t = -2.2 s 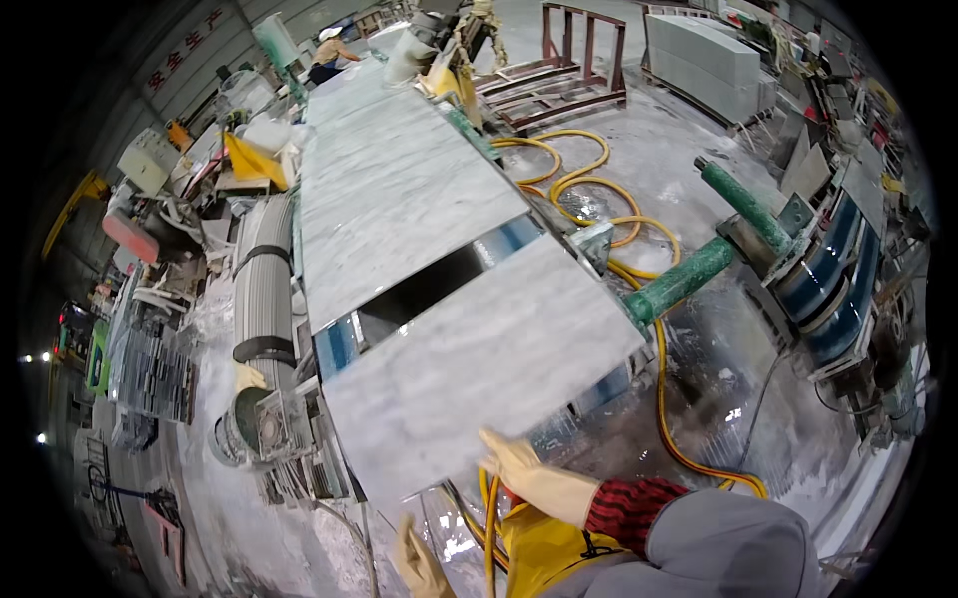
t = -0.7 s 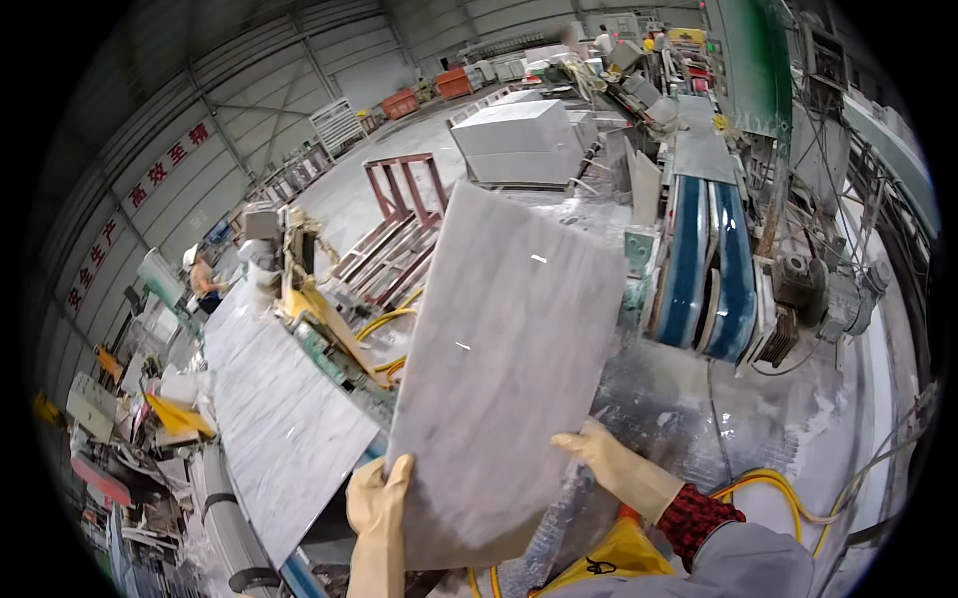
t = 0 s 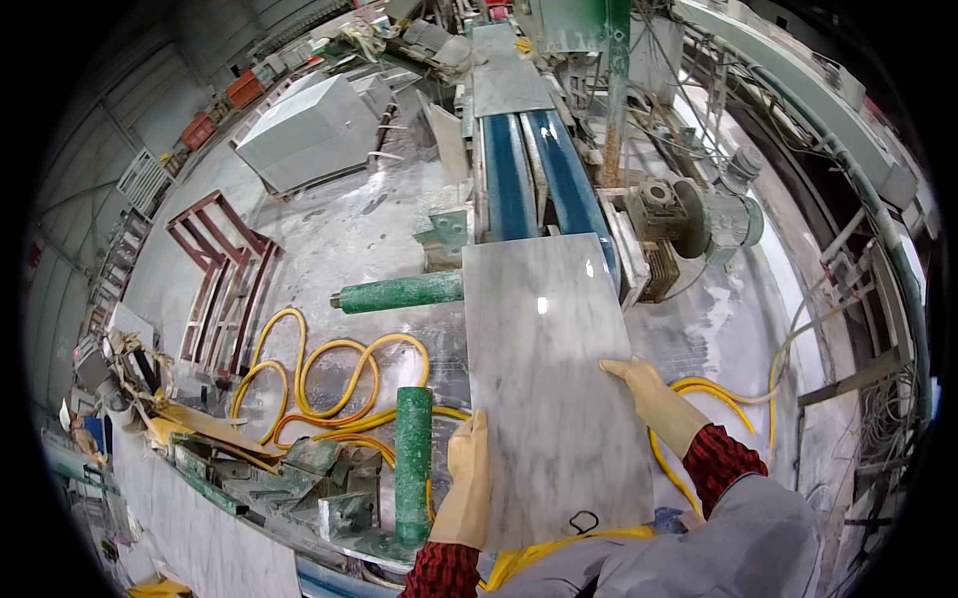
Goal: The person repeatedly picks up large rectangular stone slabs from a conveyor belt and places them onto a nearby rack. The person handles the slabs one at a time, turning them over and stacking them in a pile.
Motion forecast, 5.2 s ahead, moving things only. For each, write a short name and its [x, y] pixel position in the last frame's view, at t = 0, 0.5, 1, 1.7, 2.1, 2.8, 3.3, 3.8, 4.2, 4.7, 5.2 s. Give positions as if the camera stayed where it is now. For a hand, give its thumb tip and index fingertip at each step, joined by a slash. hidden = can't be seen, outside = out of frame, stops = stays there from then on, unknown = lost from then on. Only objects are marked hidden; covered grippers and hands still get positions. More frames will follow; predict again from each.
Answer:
white-grey marble slab: [551, 381] [541, 346] [521, 276] [537, 168] [536, 164] [522, 134] [522, 127] [512, 128] stops
left hand: [479, 411]/[481, 423] [488, 367]/[495, 375] [497, 413]/[504, 424] [499, 316]/[516, 333] [498, 310]/[512, 325] [490, 251]/[504, 262] [489, 237]/[502, 246] [501, 230]/[515, 242] [463, 371]/[488, 381] [484, 523]/[499, 516] [557, 584]/[559, 575]
right hand: [601, 365]/[605, 362] [628, 400]/[620, 390] [622, 414]/[623, 406] [606, 301]/[593, 325] [602, 298]/[585, 323] [586, 244]/[574, 260] [580, 228]/[569, 244] [592, 221]/[583, 233] [577, 207]/[566, 231] [458, 348]/[462, 379] [433, 496]/[456, 512]

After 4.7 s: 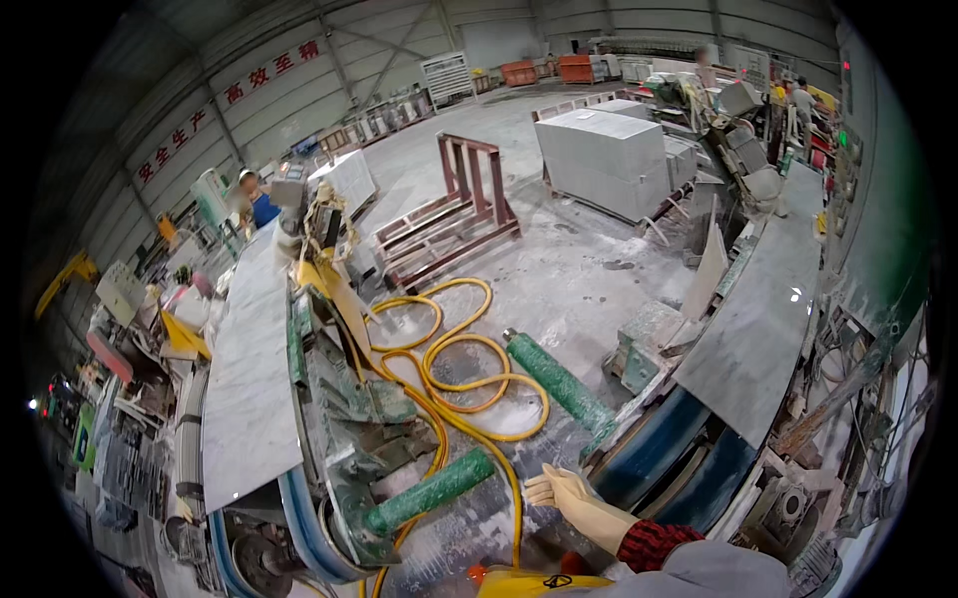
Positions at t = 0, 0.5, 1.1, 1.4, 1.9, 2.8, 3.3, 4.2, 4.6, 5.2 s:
white-grey marble slab: [249, 437] [249, 437] [249, 437] [249, 437] [265, 458] [249, 542] [246, 543] [263, 540] [264, 544] [277, 544]
left hand: [423, 565]/[438, 571] outside outside outside outside [255, 564]/[245, 546] [260, 548]/[250, 530] [253, 515]/[250, 508] stops
right hand: [548, 463]/[527, 483] [419, 520]/[420, 541] [292, 544]/[302, 557] [277, 500]/[288, 506] [282, 483]/[291, 483] [311, 573]/[327, 571] [303, 589]/[314, 597] [333, 592]/outside stops

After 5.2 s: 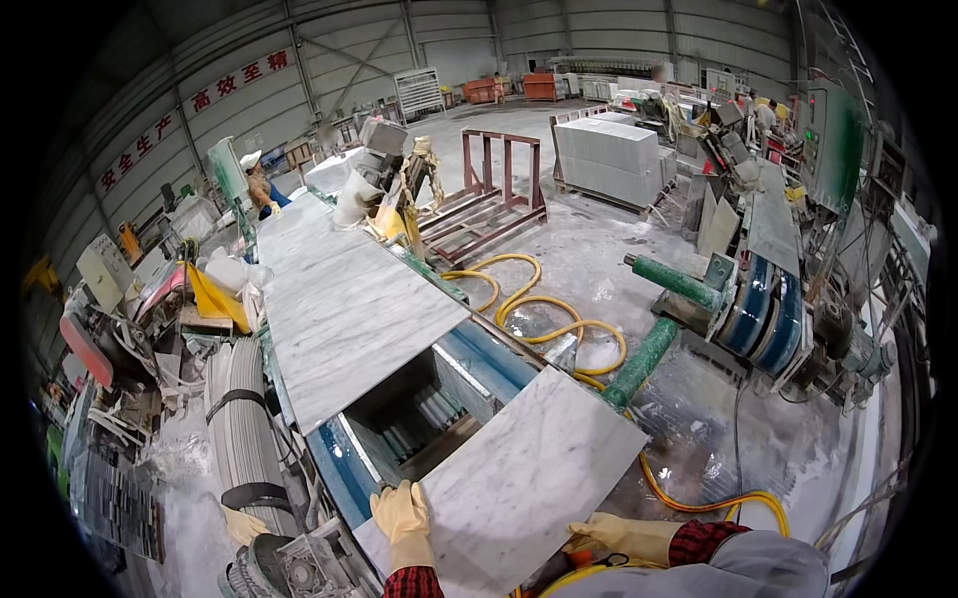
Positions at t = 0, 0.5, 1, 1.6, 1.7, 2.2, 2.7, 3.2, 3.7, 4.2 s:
white-grey marble slab: [516, 481] [516, 484] [511, 488] [513, 488] [513, 487] [519, 486] [525, 488] [532, 485] [638, 356] [751, 336]
left hand: [416, 485]/[407, 487] [416, 487]/[408, 487] [418, 488]/[410, 490] [417, 492]/[408, 490] [416, 493]/[407, 490] [406, 504]/[395, 492] [421, 499]/[414, 498] [426, 511]/[409, 514] [520, 397]/[502, 420] [686, 348]/[678, 370]
right hand: [568, 524]/[566, 544] [567, 527]/[566, 545] [571, 529]/[572, 545] [570, 534]/[568, 549] [570, 536]/[569, 551] [555, 547]/[556, 564] [554, 547]/[557, 554] [542, 539]/[537, 544] [647, 420]/[640, 419] [775, 344]/[768, 354]

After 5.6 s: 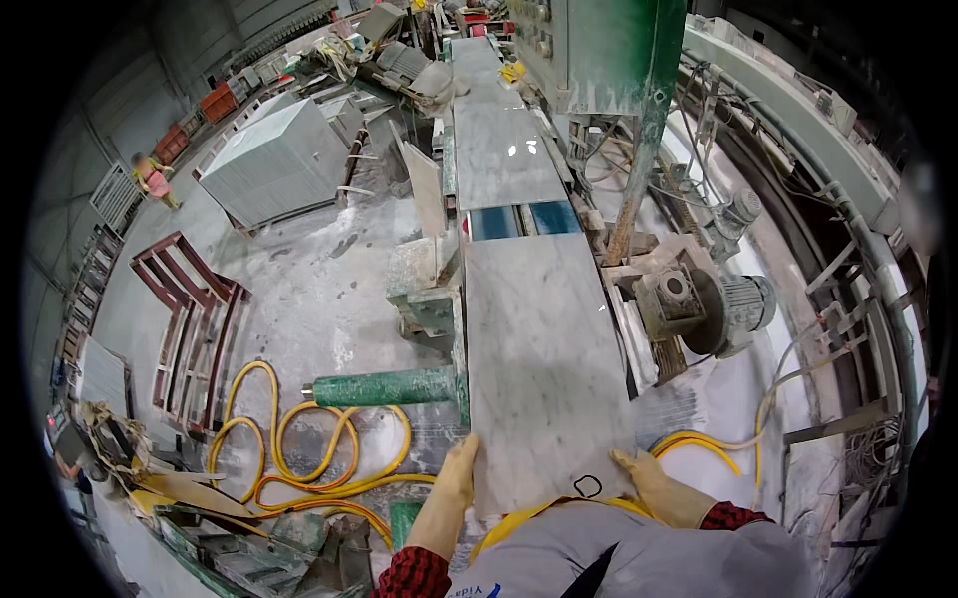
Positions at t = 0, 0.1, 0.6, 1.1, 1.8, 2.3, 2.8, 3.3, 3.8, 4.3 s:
white-grey marble slab: [542, 359] [543, 341] [538, 302] [533, 296] [530, 275] [523, 250] [525, 263] stops
left hand: [474, 434]/[487, 434] [475, 440]/[489, 444] [475, 418]/[486, 426] [476, 403]/[483, 415] [475, 408]/[465, 410] [540, 365]/[535, 332] [529, 354]/[528, 327] [478, 404]/[471, 382] [483, 408]/[479, 386] [483, 412]/[479, 388]
right hand: [609, 456]/[606, 448] [608, 432]/[603, 432] [603, 399]/[598, 401] [603, 384]/[600, 390] [607, 399]/[609, 392] [566, 366]/[572, 327] [561, 359]/[566, 320] [492, 410]/[479, 375] [532, 399]/[522, 367] [601, 380]/[601, 347]

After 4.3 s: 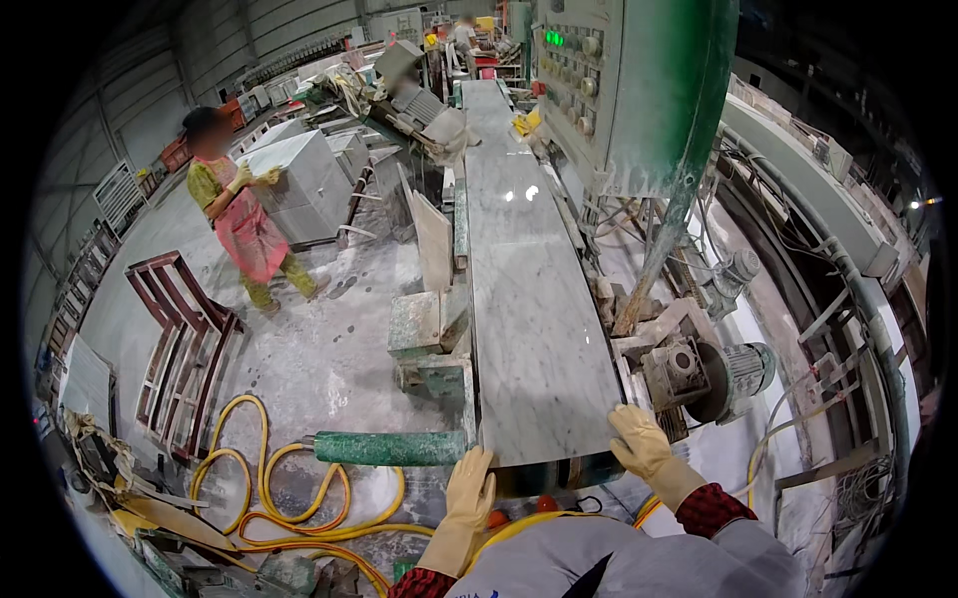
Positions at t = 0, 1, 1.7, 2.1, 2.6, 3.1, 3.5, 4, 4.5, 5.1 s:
left hand: [492, 475]/[489, 453] [452, 523]/[443, 505] outside outside outside outside unknown
right hand: [608, 445]/[610, 414] [536, 428]/[535, 402] [575, 450]/[573, 419] [589, 495]/[593, 471] outside outside outside outside outside outside

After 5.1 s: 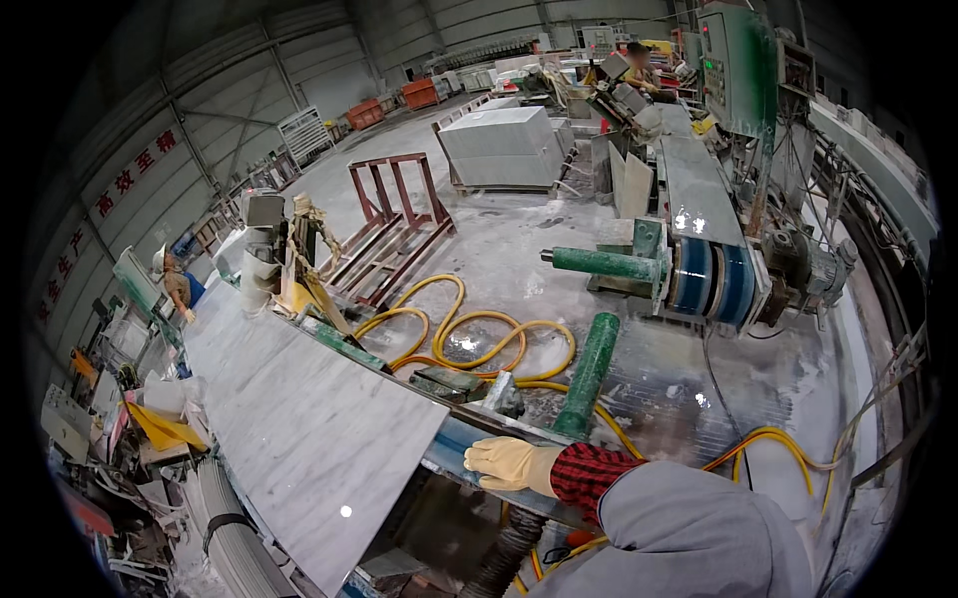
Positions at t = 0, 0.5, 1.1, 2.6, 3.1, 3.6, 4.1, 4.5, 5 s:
left hand: outside outside outside outside outside outside outside outside [379, 594]/[356, 587]
right hand: [483, 481]/[469, 465] [487, 480]/[475, 468] [490, 480]/[477, 469] [493, 483]/[482, 474] [496, 485]/[485, 474] [499, 487]/[486, 475] [501, 487]/[488, 476] [479, 476]/[464, 462] [486, 479]/[470, 464]

